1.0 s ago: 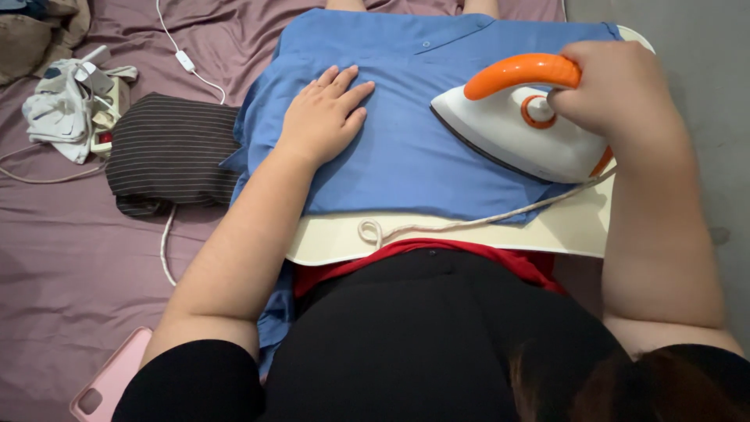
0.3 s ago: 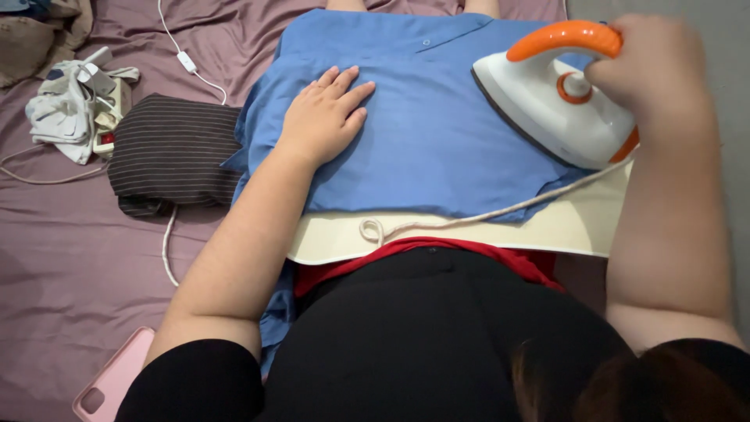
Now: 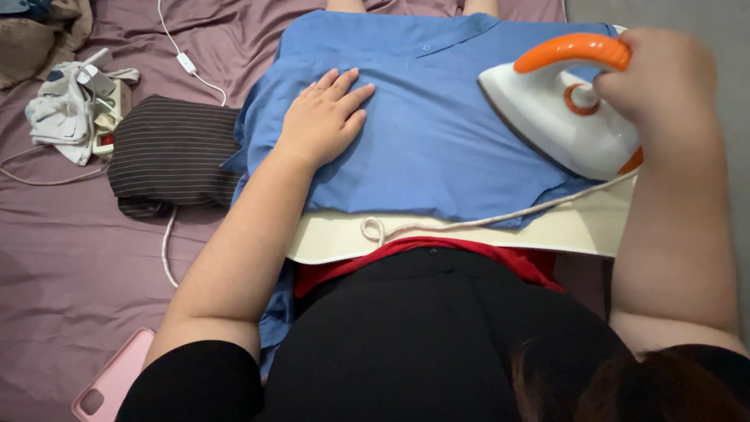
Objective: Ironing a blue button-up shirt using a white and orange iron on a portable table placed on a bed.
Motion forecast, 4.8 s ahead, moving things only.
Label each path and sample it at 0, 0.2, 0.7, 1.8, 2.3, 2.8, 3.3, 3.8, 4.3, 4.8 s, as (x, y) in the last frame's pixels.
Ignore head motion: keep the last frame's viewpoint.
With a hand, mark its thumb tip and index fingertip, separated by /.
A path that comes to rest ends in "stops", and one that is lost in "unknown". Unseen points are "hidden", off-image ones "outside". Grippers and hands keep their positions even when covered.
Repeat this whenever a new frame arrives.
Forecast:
white and orange iron: (565, 109) (587, 87) (592, 89) (558, 56) (434, 155) (438, 161) (463, 144) (483, 163) (487, 111) (506, 156)
left hand: (362, 115)/(370, 85) (361, 114)/(369, 85) (362, 114)/(370, 85) (355, 108)/(361, 77) (335, 92)/(346, 65) (343, 106)/(357, 85) stops
right hand: (608, 87)/(616, 58) (630, 66)/(642, 39) (638, 66)/(650, 40) (605, 42)/outside (453, 126)/(443, 99) (462, 140)/(453, 121) (489, 122)/(482, 103) (509, 141)/(503, 121) (519, 87)/(516, 62) (541, 134)/(528, 110)

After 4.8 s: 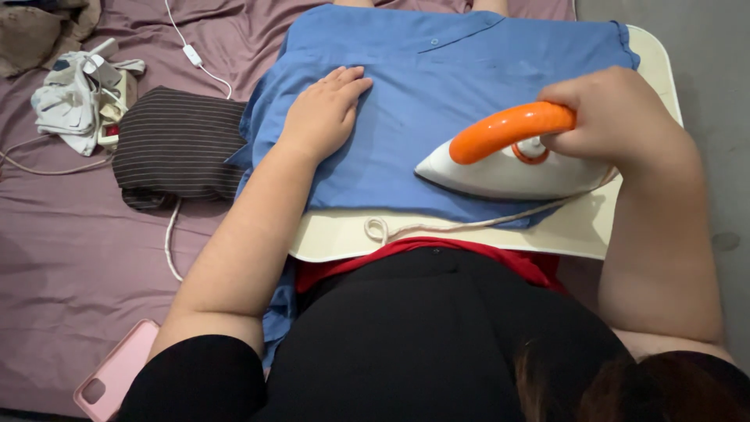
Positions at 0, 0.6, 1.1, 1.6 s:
white and orange iron: (516, 156) (528, 136) (542, 111) (564, 113)
right hand: (552, 134)/(539, 109) (566, 116)/(569, 90) (580, 88)/(591, 63) (601, 95)/(612, 67)

